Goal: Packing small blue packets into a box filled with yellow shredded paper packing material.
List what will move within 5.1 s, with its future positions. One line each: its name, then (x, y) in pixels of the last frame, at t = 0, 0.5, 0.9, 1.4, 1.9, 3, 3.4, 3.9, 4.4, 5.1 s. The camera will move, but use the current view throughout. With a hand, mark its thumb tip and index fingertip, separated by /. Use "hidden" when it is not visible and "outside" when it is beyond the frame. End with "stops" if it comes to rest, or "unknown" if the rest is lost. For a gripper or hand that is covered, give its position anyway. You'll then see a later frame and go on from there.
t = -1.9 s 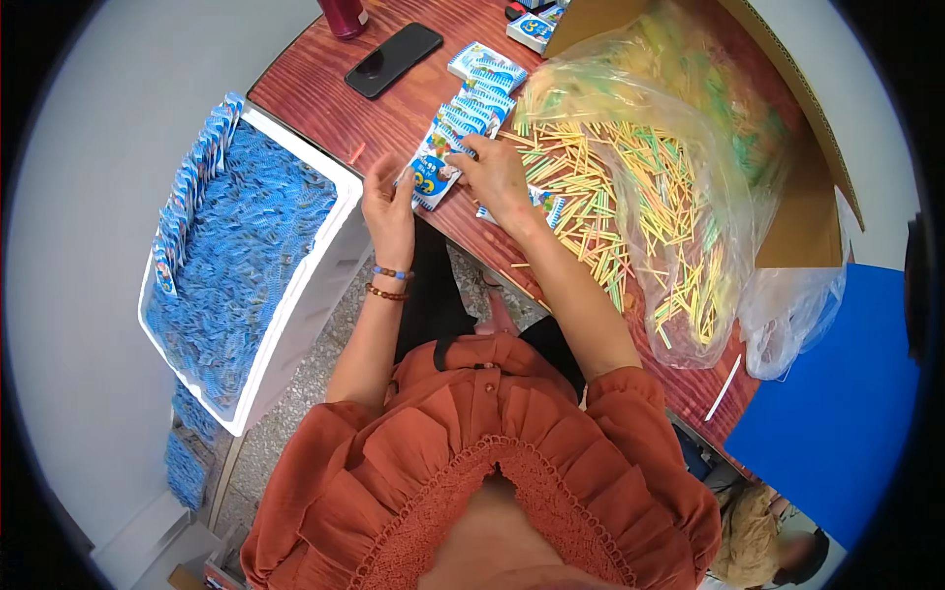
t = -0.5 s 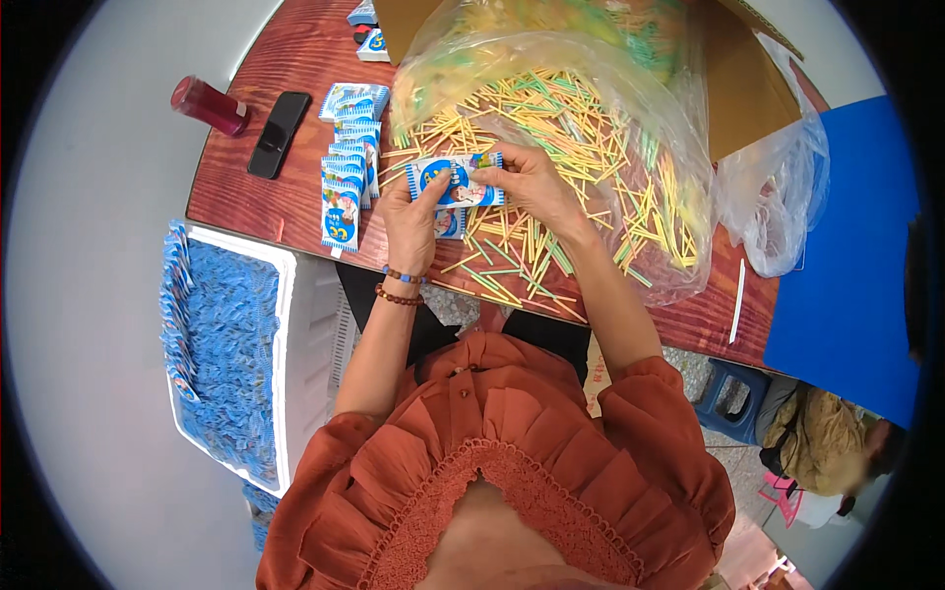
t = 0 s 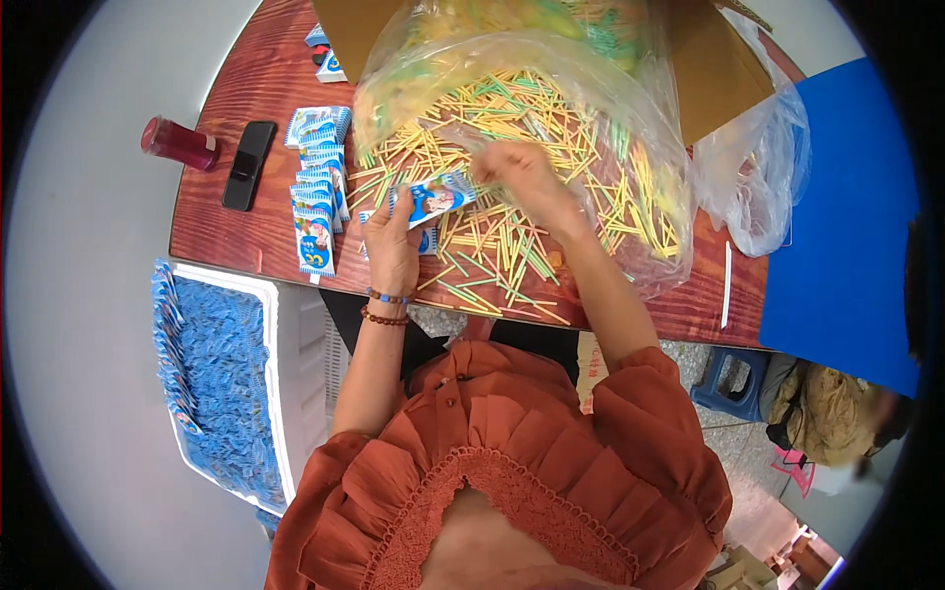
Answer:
blue and white candy packet: (434, 199) (427, 199) (440, 192) (449, 180) (450, 180) (439, 167) (412, 159) (315, 237) (311, 250) (310, 251)
blue and white candy packet: (424, 240) (424, 240) (424, 240) (424, 240) (424, 240) (424, 240) (424, 240) (424, 240) (397, 233) (403, 209)
bunch of yellow and green candy sticks: hidden hidden (541, 99) (562, 89) (515, 133) hidden hidden hidden hidden hidden
left hand: (402, 190)/(416, 192) (400, 196)/(412, 199) (409, 189)/(424, 190) (420, 178)/(437, 178) (421, 176)/(437, 178) (411, 168)/(433, 153) (386, 173)/(407, 149) (306, 254)/(295, 246) (327, 269)/(298, 262) (399, 202)/(390, 193)
right hand: (482, 165)/(474, 167) (509, 131)/(513, 126) (534, 108)/(527, 99) (558, 77)/(539, 81) (510, 125)/(487, 125) (472, 136)/(453, 103) (555, 105)/(521, 60) (327, 225)/(324, 224) (418, 212)/(437, 193) (424, 188)/(424, 189)

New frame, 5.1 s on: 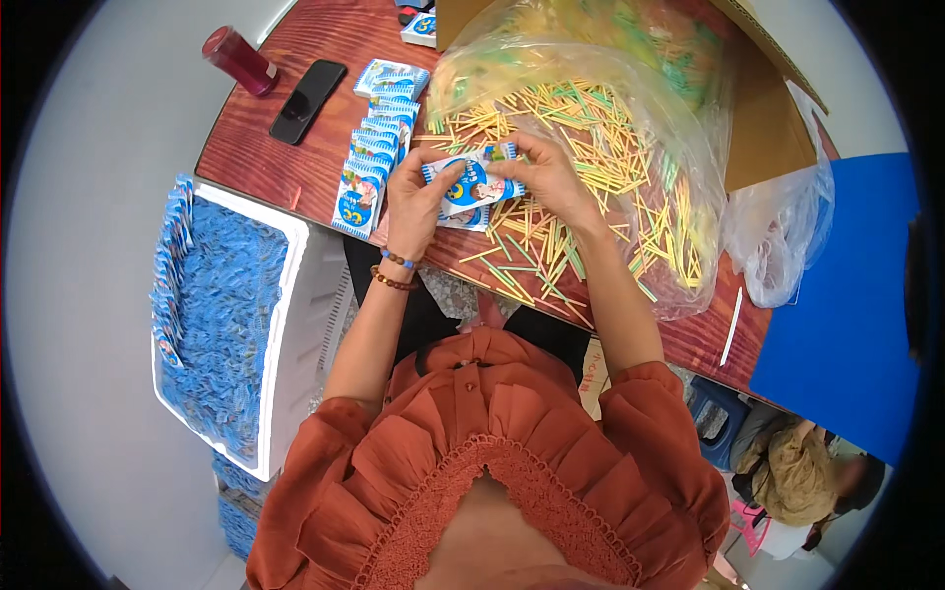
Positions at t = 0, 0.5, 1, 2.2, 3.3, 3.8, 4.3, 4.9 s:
blue and white candy packet: (472, 178) (488, 178) (501, 183) (496, 188) (501, 183) (511, 175) (512, 175) (503, 160)
bunch of yellow and green candy sticks: hidden hidden hidden hidden hidden (629, 130) (583, 144) hidden
left hand: (466, 172)/(458, 161) (466, 163)/(472, 163) (477, 168)/(487, 170) (469, 174)/(479, 174) (476, 173)/(486, 173) (485, 166)/(498, 172) (490, 159)/(509, 164) (475, 149)/(495, 142)
right hand: (492, 165)/(490, 166) (513, 161)/(505, 166) (515, 217)/(511, 201) (610, 155)/(614, 152) (587, 147)/(592, 144) (625, 123)/(609, 112) (564, 140)/(540, 127) (586, 121)/(568, 97)

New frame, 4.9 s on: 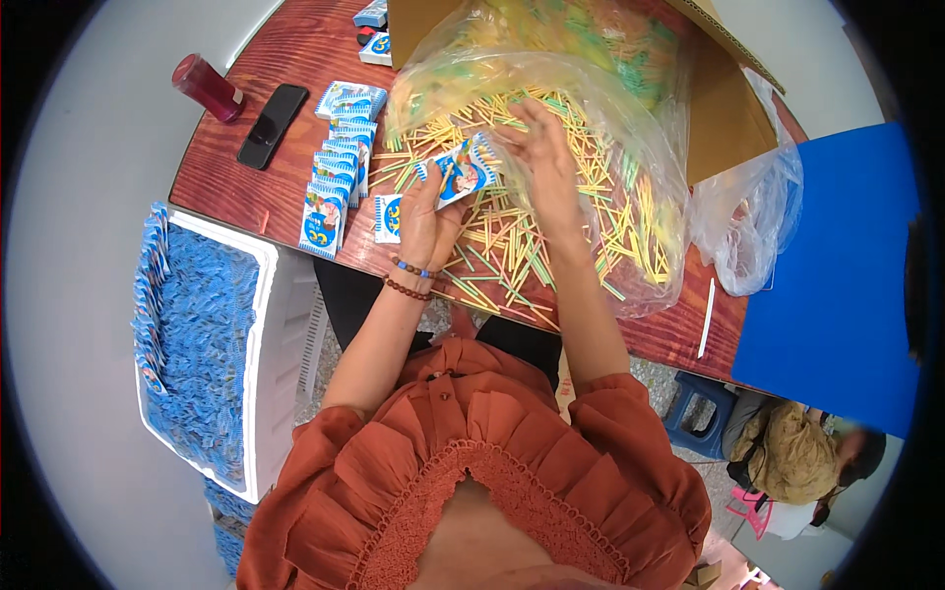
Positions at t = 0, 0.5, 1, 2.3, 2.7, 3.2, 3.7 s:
blue and white candy packet: (458, 173) (458, 176) (471, 175) (505, 146) (511, 155) (472, 147) (390, 188)
left hand: (432, 164)/(451, 156) (428, 168)/(448, 161) (441, 167)/(463, 164) (482, 154)/(495, 137) (492, 168)/(491, 138) (455, 169)/(463, 158) (392, 199)/(396, 192)
right hand: (537, 127)/(521, 106) (538, 156)/(544, 154) (560, 140)/(563, 145) (543, 139)/(543, 113) (523, 130)/(516, 102) (492, 142)/(480, 128) (402, 181)/(406, 188)

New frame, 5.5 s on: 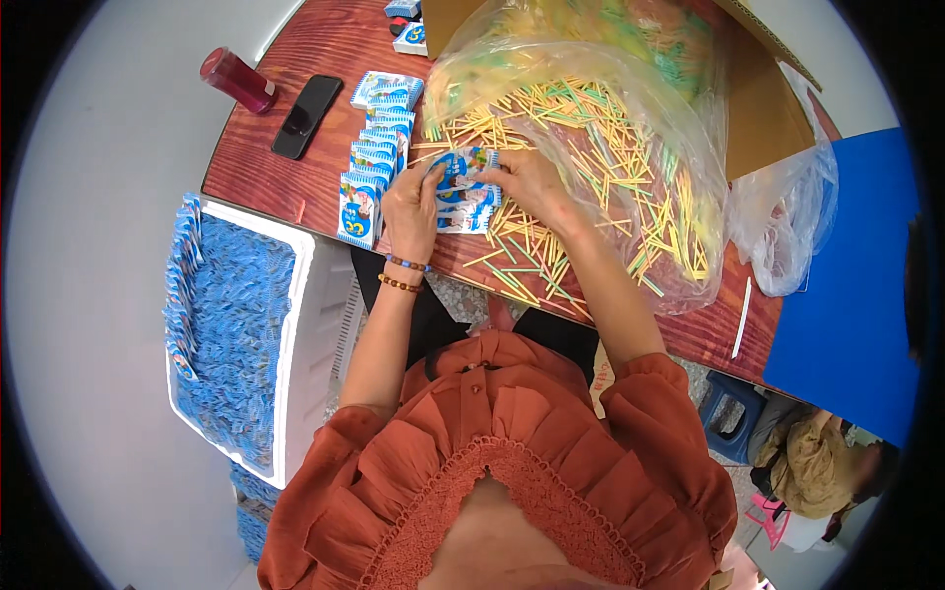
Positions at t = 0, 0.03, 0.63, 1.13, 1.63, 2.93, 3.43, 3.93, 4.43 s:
blue and white candy packet: (462, 171) (465, 174) (477, 170) (485, 177) (490, 176) (466, 182) (467, 181) (496, 166) (509, 163)
left hand: (437, 171)/(435, 164) (434, 171)/(432, 161) (461, 165)/(464, 160) (469, 167)/(473, 164) (464, 166)/(471, 163) (438, 173)/(462, 186) (438, 171)/(461, 184) (464, 159)/(485, 174) (473, 156)/(496, 173)
right hand: (482, 177)/(482, 164) (482, 180)/(483, 165) (499, 161)/(502, 165) (506, 167)/(505, 174) (510, 165)/(504, 171) (561, 119)/(569, 102) (579, 114)/(585, 109) (599, 106)/(585, 99) (593, 107)/(574, 98)

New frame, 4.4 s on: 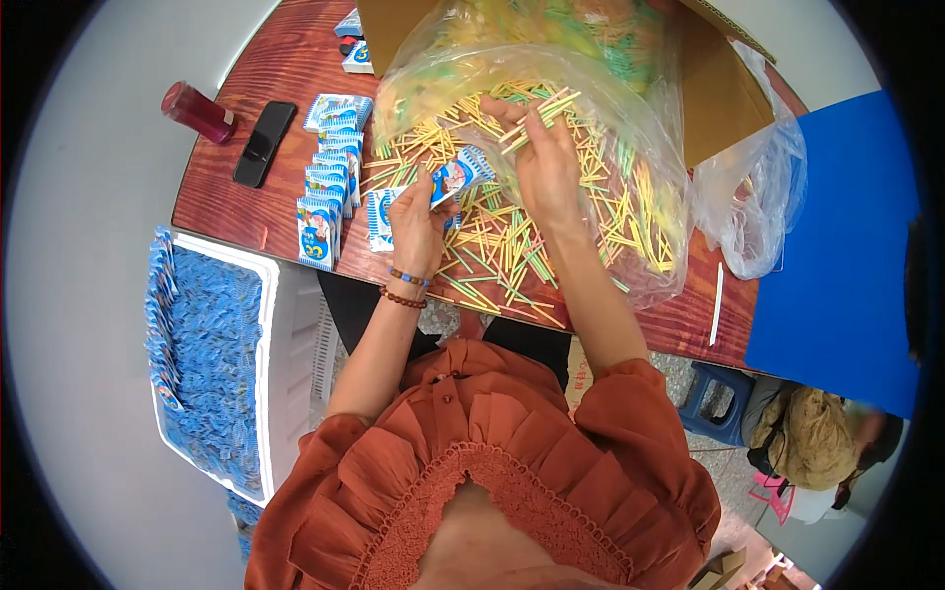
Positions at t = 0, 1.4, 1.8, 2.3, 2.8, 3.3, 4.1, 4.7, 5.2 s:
blue and white candy packet: (456, 174) (444, 177) (440, 180) (453, 180) (431, 177) (388, 189) (323, 233) (325, 210) hidden
bunch of overlapping blue candy packets: (331, 181) (331, 181) (331, 181) (331, 181) (331, 181) (331, 181) (331, 181) (336, 173) (313, 210)
yellow candy stick: hidden hidden (531, 153) (503, 137) hidden hidden hidden hidden hidden
left hand: (420, 171)/(444, 185) (412, 177)/(433, 180) (408, 179)/(430, 182) (417, 178)/(440, 183) (403, 178)/(422, 175) (375, 196)/(379, 188) (342, 255)/(301, 249) (358, 217)/(284, 206) (363, 222)/(276, 220)
right hand: (532, 109)/(514, 102) (545, 169)/(546, 159) (546, 165)/(548, 163) (503, 144)/(498, 141) (462, 159)/(454, 141) (403, 182)/(397, 167) (348, 199)/(350, 172) (334, 138)/(348, 108) (317, 176)/(317, 170)

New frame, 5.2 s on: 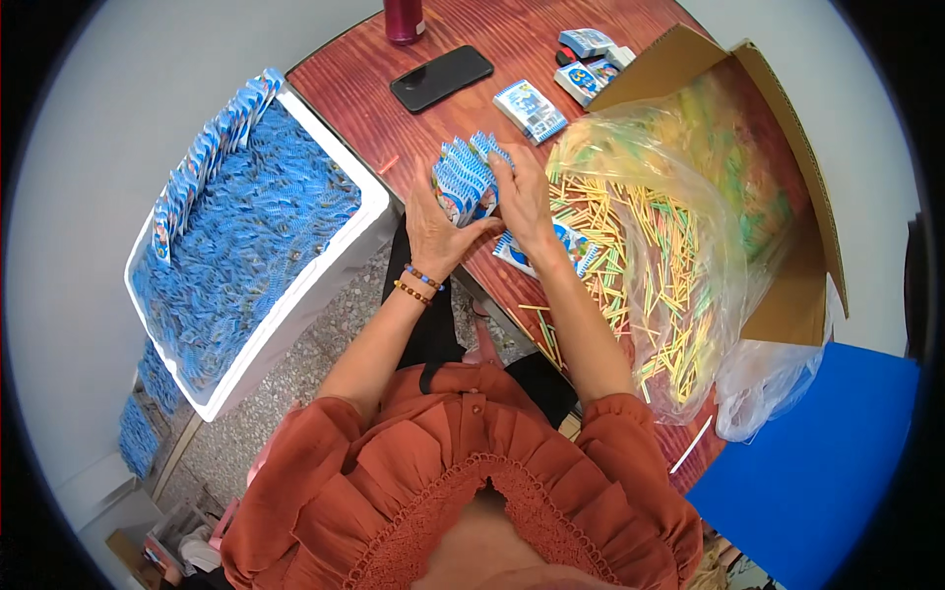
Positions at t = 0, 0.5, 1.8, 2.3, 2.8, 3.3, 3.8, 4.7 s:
bunch of overlapping blue candy packets: (468, 178) (451, 185) (269, 111) (266, 120) (263, 129) (255, 133) stops
blue and white candy packet: (561, 248) (561, 248) (561, 248) (561, 248) (561, 248) (561, 248) (539, 237) (551, 249)
left hand: (498, 220)/(423, 159) (485, 215)/(403, 159) (288, 136)/(251, 106) (288, 144)/(255, 111) (264, 176)/(233, 155) (261, 176)/(231, 152) (262, 170)/(237, 146) (535, 225)/(516, 167)
right hand: (498, 154)/(495, 147) (464, 182)/(473, 156) (271, 120)/(302, 85) (273, 127)/(289, 89) (292, 137)/(308, 86) (336, 127)/(346, 79) (564, 233)/(574, 217) (575, 207)/(574, 199)

